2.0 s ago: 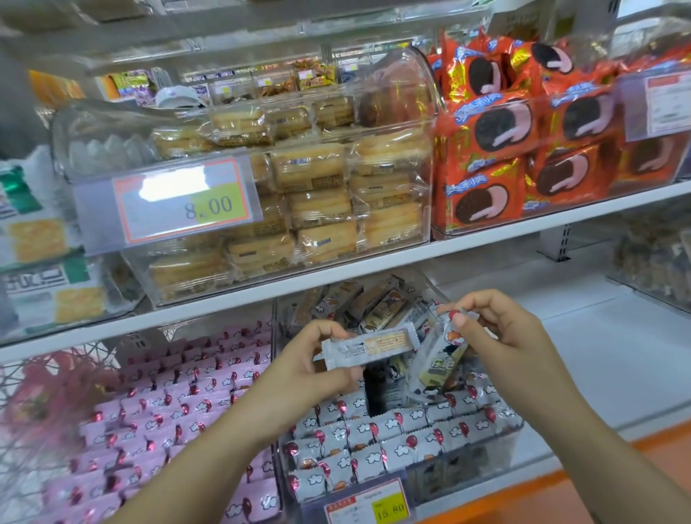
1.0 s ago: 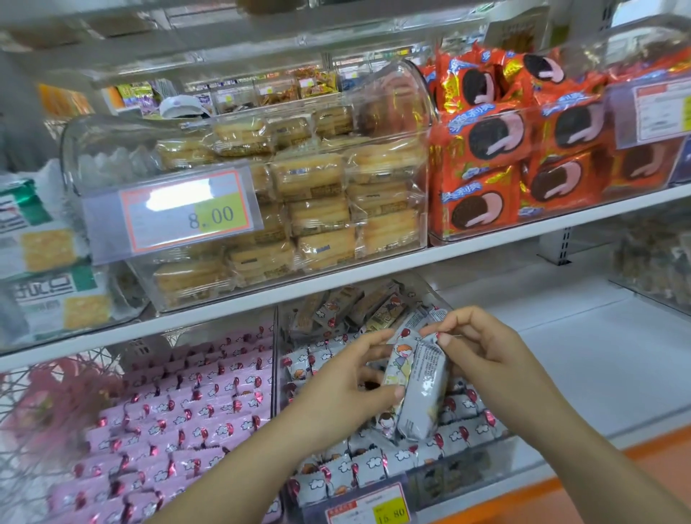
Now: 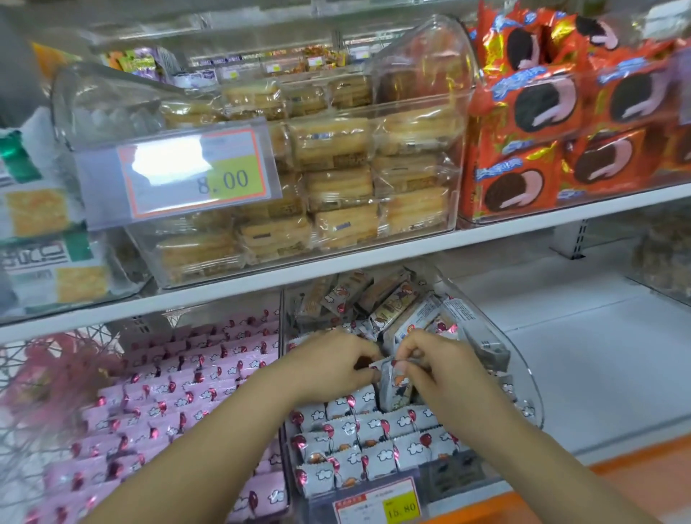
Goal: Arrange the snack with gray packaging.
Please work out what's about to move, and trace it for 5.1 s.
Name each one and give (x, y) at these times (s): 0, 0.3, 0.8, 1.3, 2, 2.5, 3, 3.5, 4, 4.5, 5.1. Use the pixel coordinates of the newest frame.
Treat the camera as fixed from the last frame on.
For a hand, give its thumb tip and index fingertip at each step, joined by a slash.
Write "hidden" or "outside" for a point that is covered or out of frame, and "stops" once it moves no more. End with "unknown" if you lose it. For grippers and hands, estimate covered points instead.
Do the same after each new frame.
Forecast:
gray snack packet: (398, 386) (388, 399) hidden hidden hidden hidden hidden hidden hidden hidden hidden
gray snack packet: hidden hidden (419, 358) (418, 360) (470, 316) (524, 296) (507, 303) (490, 306) (458, 317) (357, 391) (324, 414)
gray snack packet: hidden hidden hidden hidden hidden hidden hidden (390, 334) (322, 348) (317, 364) hidden
left hand: (384, 371)/(374, 371) (378, 375)/(360, 395) (389, 403)/(390, 370) (412, 355)/(410, 328) (464, 334)/(474, 299) (452, 400)/(443, 383) (466, 389)/(437, 384) (388, 346)/(399, 323) (300, 407)/(328, 379) (304, 368)/(320, 358) (417, 348)/(420, 343)
right hand: (398, 356)/(397, 362) (386, 375)/(374, 387) (447, 364)/(435, 347) (481, 333)/(466, 320) (456, 326)/(464, 300) (516, 298)/(530, 275) (503, 306)/(513, 279) (488, 313)/(496, 282) (451, 329)/(459, 294) (337, 403)/(337, 364) (469, 331)/(470, 309)

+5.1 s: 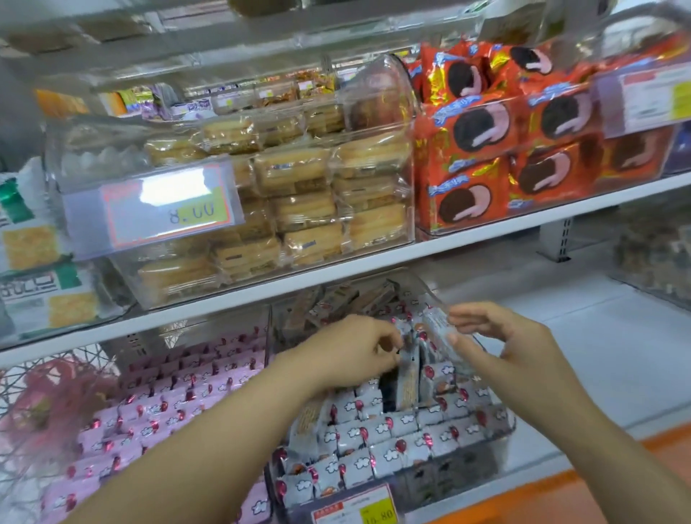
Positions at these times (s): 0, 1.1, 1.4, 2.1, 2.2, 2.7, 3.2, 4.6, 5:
gray snack packet: hidden (295, 354) (295, 354) (295, 354) (295, 354) (295, 354) (295, 354) (318, 420) (288, 381)
gray snack packet: (407, 375) (408, 381) (401, 367) (475, 303) (480, 302) (470, 307) (466, 308) (370, 344) (318, 408)
left hand: (401, 355)/(404, 350) (416, 383)/(417, 362) (401, 363)/(405, 347) (421, 335)/(415, 305) (417, 353)/(412, 321) (402, 364)/(408, 336) (404, 384)/(403, 356) (316, 408)/(349, 401) (281, 370)/(295, 352)
right hand: (443, 335)/(441, 314) (462, 330)/(461, 313) (458, 333)/(456, 314) (480, 314)/(483, 299) (485, 313)/(490, 297) (477, 318)/(480, 299) (474, 318)/(476, 298) (370, 356)/(374, 334) (288, 403)/(284, 355)

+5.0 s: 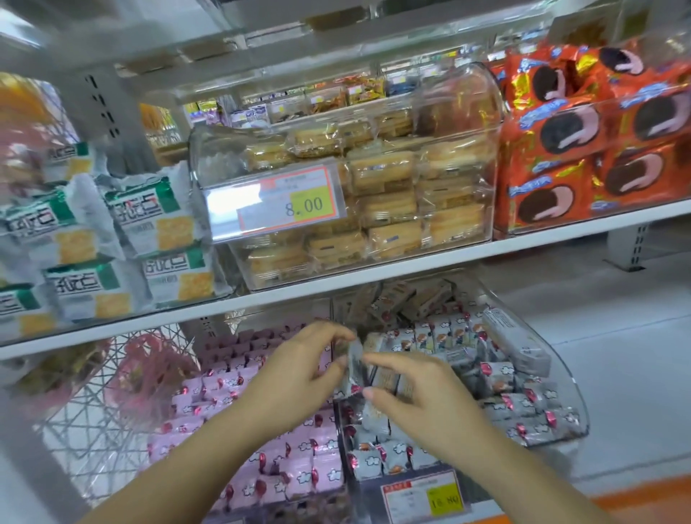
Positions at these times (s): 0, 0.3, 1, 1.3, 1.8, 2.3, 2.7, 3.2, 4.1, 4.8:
gray snack packet: (352, 367) (368, 363) (387, 351) stops
gray snack packet: (381, 394) (406, 407) stops
gray snack packet: hidden hidden (477, 350) (475, 325) (559, 302) (581, 325) (563, 329) (560, 325) (555, 316) (508, 334)
gray snack packet: hidden hidden hidden hidden hidden hidden hidden hidden (470, 349) (455, 342)
left hand: (349, 355)/(362, 340) (368, 344)/(381, 341) (490, 358)/(486, 348) (471, 308)/(463, 294) (497, 365)/(493, 339) (514, 420)/(488, 384) (526, 442)/(487, 417) (514, 424)/(488, 388) (471, 320)/(485, 336) (445, 365)/(462, 332)
right hand: (359, 385)/(353, 342) (459, 339)/(447, 313) (514, 346)/(501, 320) (487, 355)/(493, 305) (565, 328)/(572, 301) (587, 341)/(596, 321) (568, 342)/(572, 326) (565, 340)/(569, 322) (562, 332)/(569, 311) (509, 347)/(516, 306)

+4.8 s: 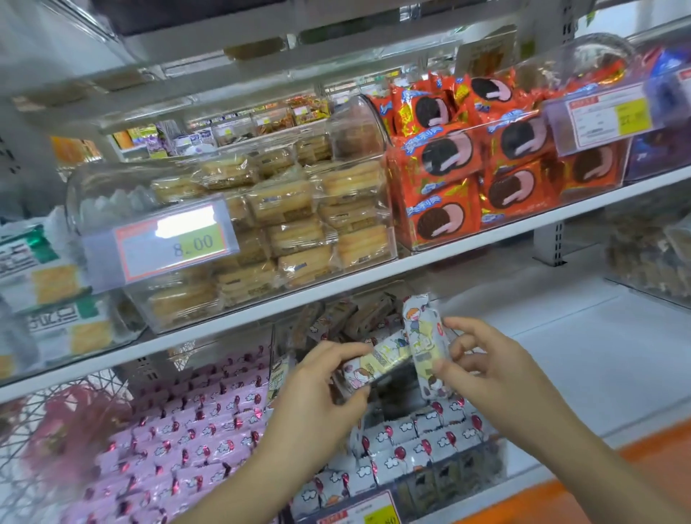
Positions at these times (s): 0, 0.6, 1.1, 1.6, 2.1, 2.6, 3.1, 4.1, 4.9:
gray snack packet: (428, 346) (430, 352) (423, 364) (409, 384) (411, 389) stops
gray snack packet: (378, 360) (395, 364) (389, 364) (389, 384) stops
gray snack packet: (441, 342) (441, 342) (441, 342) (441, 342) (437, 344) (431, 341) (438, 351) (431, 318) (440, 341)
left hand: (372, 384)/(382, 350) (400, 398)/(389, 328) (405, 370)/(400, 341) (416, 396)/(405, 389) (413, 397)/(403, 367) (412, 398)/(404, 359) (414, 399)/(406, 378) (411, 399)/(401, 356) (414, 401)/(401, 392)
right hand: (429, 358)/(433, 318) (415, 355)/(410, 326) (416, 373)/(418, 353) (397, 387)/(395, 347) (429, 356)/(429, 319) (449, 314)/(445, 310) (436, 339)/(434, 313) (444, 337)/(457, 323) (417, 353)/(424, 330)

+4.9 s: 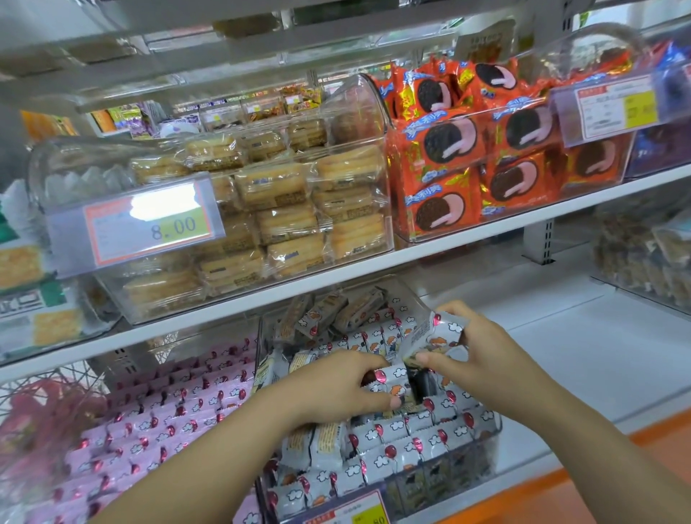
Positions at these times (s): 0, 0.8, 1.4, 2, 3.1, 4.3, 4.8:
gray snack packet: (378, 382) (378, 405) hidden hidden hidden hidden hidden
gray snack packet: (435, 337) (427, 373) hidden hidden hidden hidden hidden
left hand: (406, 398)/(392, 389) (430, 343)/(416, 354) (442, 388)/(413, 390) (407, 332)/(406, 332) (383, 347)/(382, 330) (377, 367)/(373, 370) (379, 367)/(386, 364)
right hand: (410, 349)/(418, 325) (434, 356)/(420, 323) (441, 349)/(428, 328) (441, 347)/(429, 330) (440, 340)/(432, 317) (511, 293)/(513, 276) (500, 294)/(502, 281)

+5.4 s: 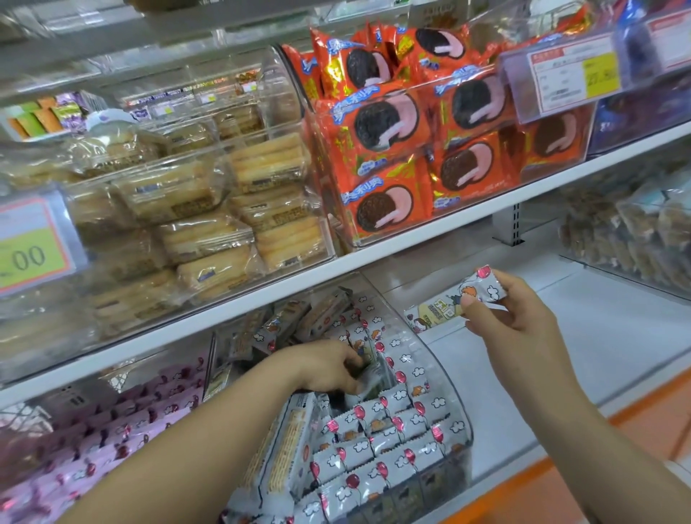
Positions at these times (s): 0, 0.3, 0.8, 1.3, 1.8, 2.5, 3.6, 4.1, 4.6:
gray snack packet: (365, 381) (373, 373) (350, 323) (351, 329) (366, 343) (361, 351) (372, 326) (371, 320) (382, 322)
left hand: (369, 389)/(366, 364) (365, 385)/(349, 383) (343, 350)/(339, 329) (353, 353)/(344, 313) (379, 355)/(370, 353) (366, 363)/(368, 363) (383, 332)/(376, 296) (385, 321)/(373, 290) (385, 329)/(377, 298)

